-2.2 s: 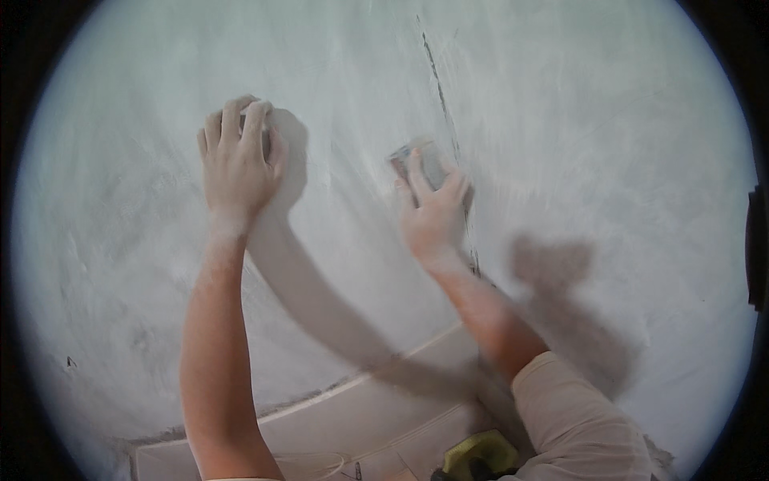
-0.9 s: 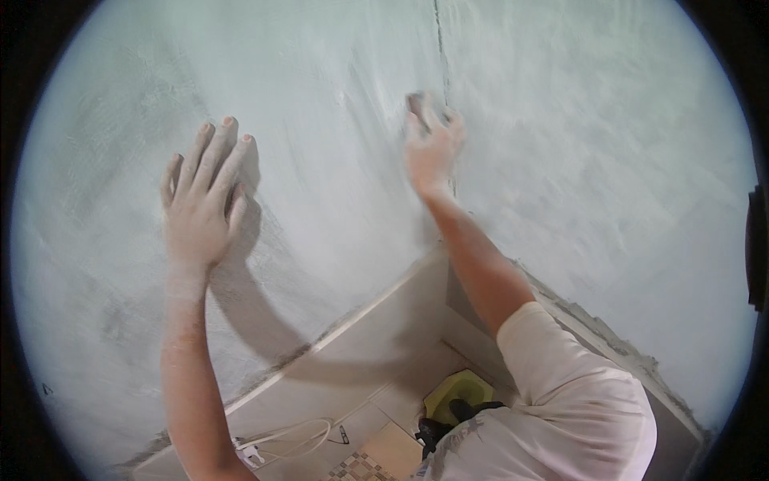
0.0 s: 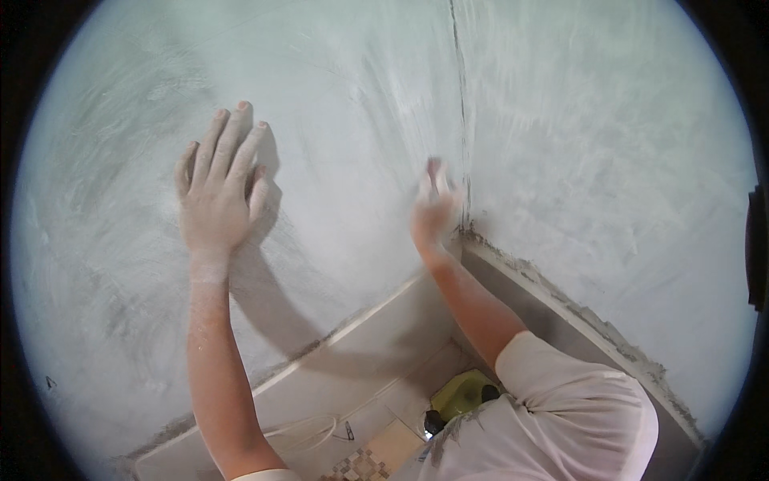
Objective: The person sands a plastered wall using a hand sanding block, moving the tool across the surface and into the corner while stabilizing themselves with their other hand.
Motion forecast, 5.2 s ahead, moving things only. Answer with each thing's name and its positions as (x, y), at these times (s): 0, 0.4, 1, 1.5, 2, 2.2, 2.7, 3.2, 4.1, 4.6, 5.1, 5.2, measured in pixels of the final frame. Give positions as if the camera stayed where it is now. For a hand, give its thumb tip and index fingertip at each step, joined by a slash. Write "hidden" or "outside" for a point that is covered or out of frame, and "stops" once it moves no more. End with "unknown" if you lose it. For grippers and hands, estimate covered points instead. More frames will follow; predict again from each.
grey sanding block: (437, 176) (458, 207) (454, 189) (448, 184) (445, 173) (429, 116) (420, 90) (397, 114) (428, 165) (441, 197) (454, 195) (450, 171)
reddish-brown sandpaper piece: hidden hidden hidden hidden hidden hidden hidden (309, 47) (309, 57) (319, 60) (327, 58) (329, 55)
left hand: (254, 166)/(266, 123) (248, 167)/(260, 122) (282, 178)/(256, 138) (326, 27)/outside (322, 32)/outside (321, 35)/outside (315, 40)/(295, 2) (313, 43)/(293, 4) (314, 50)/(301, 11) (316, 61)/(302, 21) (322, 53)/(314, 16) (324, 50)/(315, 15)
right hand: (423, 177)/(439, 159) (426, 205)/(439, 186) (434, 193)/(445, 177) (425, 183)/(429, 162) (424, 177)/(428, 155) (420, 136)/(430, 110) (406, 114)/(416, 85) (386, 140)/(393, 109) (411, 174)/(422, 148) (417, 197)/(431, 174) (434, 195)/(444, 177) (429, 168)/(440, 149)

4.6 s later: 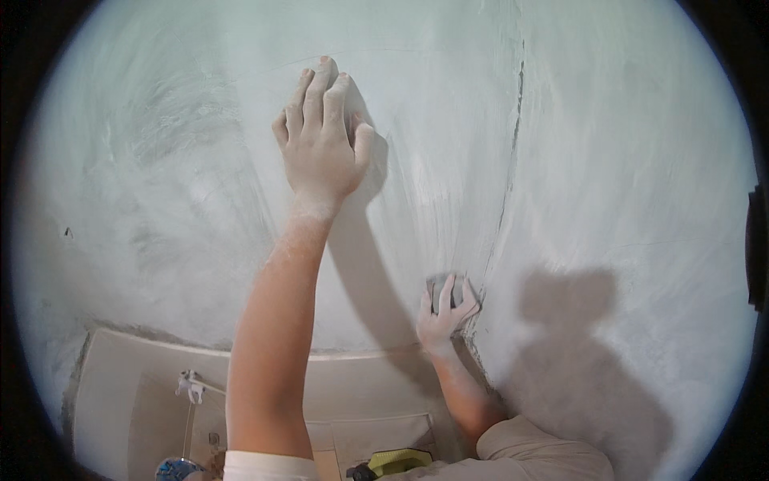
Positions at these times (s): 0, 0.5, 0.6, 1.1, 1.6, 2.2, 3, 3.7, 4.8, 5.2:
grey sanding block: (448, 292) (461, 296) (465, 272) (457, 281) (435, 106) (400, 51) (308, 116) (384, 119) (345, 85) (354, 87)
reddish-brown sandpaper piece: (348, 120) (357, 120) (360, 117) (362, 120) hidden hidden hidden (315, 105) (320, 131) (327, 126)
left hand: (347, 120)/(340, 76) (355, 113)/(352, 72) (357, 111)/(354, 71) (364, 117)/(360, 78) (311, 145)/(306, 107) (255, 149)/(227, 118) (242, 122)/(226, 94) (303, 109)/(309, 111) (304, 86)/(342, 78) (325, 74)/(341, 62)
right hand: (426, 281)/(449, 266) (443, 287)/(460, 274) (447, 260)/(465, 246) (441, 265)/(460, 252) (433, 119)/(429, 87) (395, 84)/(373, 66) (317, 138)/(296, 114) (367, 92)/(346, 115) (345, 122)/(299, 65) (357, 133)/(310, 64)

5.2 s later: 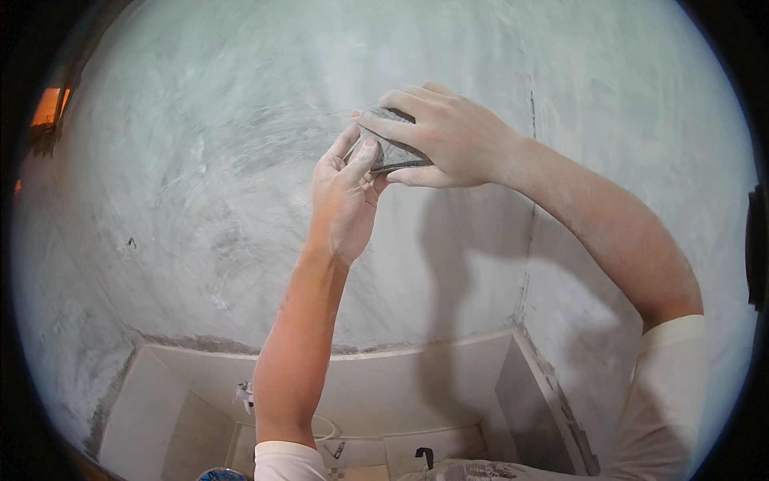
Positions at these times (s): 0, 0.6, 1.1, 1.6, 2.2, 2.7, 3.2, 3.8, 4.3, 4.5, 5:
grey sanding block: (392, 141) (380, 116) (402, 114) (399, 115) (394, 115) (373, 121) (403, 21) (351, 116) (336, 113) (341, 122) (364, 91)
reddish-brown sandpaper piece: (374, 172) (364, 136) (373, 114) (371, 118) (368, 116) (299, 86) (297, 88) (334, 143) hidden hidden hidden
left hand: (369, 132)/(380, 119) (355, 112)/(352, 110) (386, 121)/(386, 116) (379, 105)/(384, 103) (368, 95)/(377, 107) (304, 84)/(302, 81) (304, 83)/(305, 81) (343, 124)/(369, 143) (313, 109)/(330, 109) (320, 112)/(316, 105) (384, 111)/(348, 75)
right hand: (397, 176)/(356, 124) (386, 145)/(357, 107) (408, 136)/(380, 112) (408, 132)/(379, 112) (407, 131)/(376, 124) (372, 116)/(361, 91) (394, 51)/(383, 34) (367, 148)/(342, 95) (344, 87)/(341, 86) (355, 97)/(354, 98) (388, 92)/(394, 103)

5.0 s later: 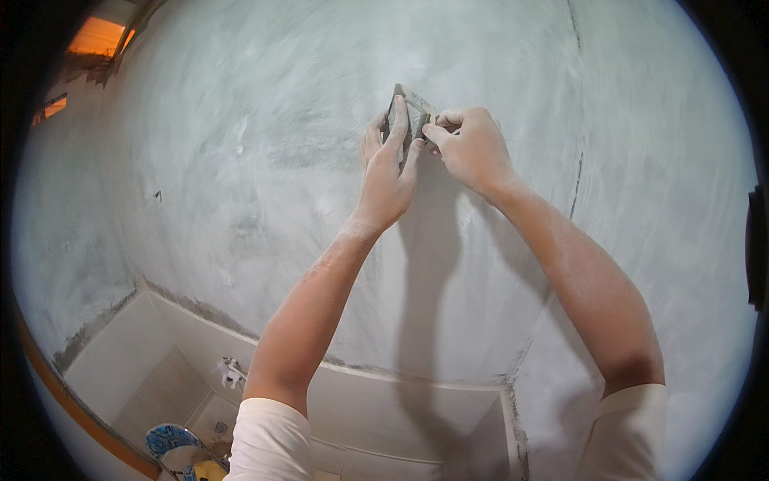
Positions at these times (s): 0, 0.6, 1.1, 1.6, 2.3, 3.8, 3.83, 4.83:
grey sanding block: (407, 120) (382, 93) (427, 102) (444, 118) (368, 67) (371, 61) (355, 54) (431, 120)
left hand: (422, 146)/(396, 100) (403, 110)/(394, 82) (415, 116)/(417, 87) (420, 125)/(435, 103) (377, 89)/(386, 62) (381, 88)/(390, 62) (371, 78)/(376, 54) (429, 135)/(433, 101)
right hand: (431, 127)/(434, 140) (500, 153)/(512, 121) (500, 149)/(517, 114) (504, 147)/(501, 104) (506, 142)/(506, 107) (511, 136)/(515, 105) (512, 136)/(515, 105) (508, 132)/(506, 92)

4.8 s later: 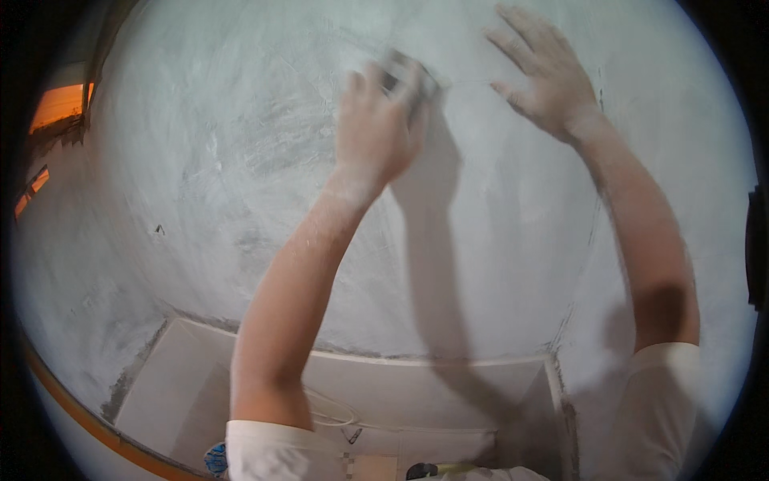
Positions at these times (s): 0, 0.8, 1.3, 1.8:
grey sanding block: (406, 82) (360, 62) (393, 104) (415, 128)
left hand: (408, 99)/(402, 60) (364, 88)/(353, 60) (380, 120)/(387, 84) (391, 128)/(414, 103)
right hand: (500, 76)/(486, 29) (497, 141)/(481, 46) (514, 152)/(480, 53) (513, 148)/(479, 55)

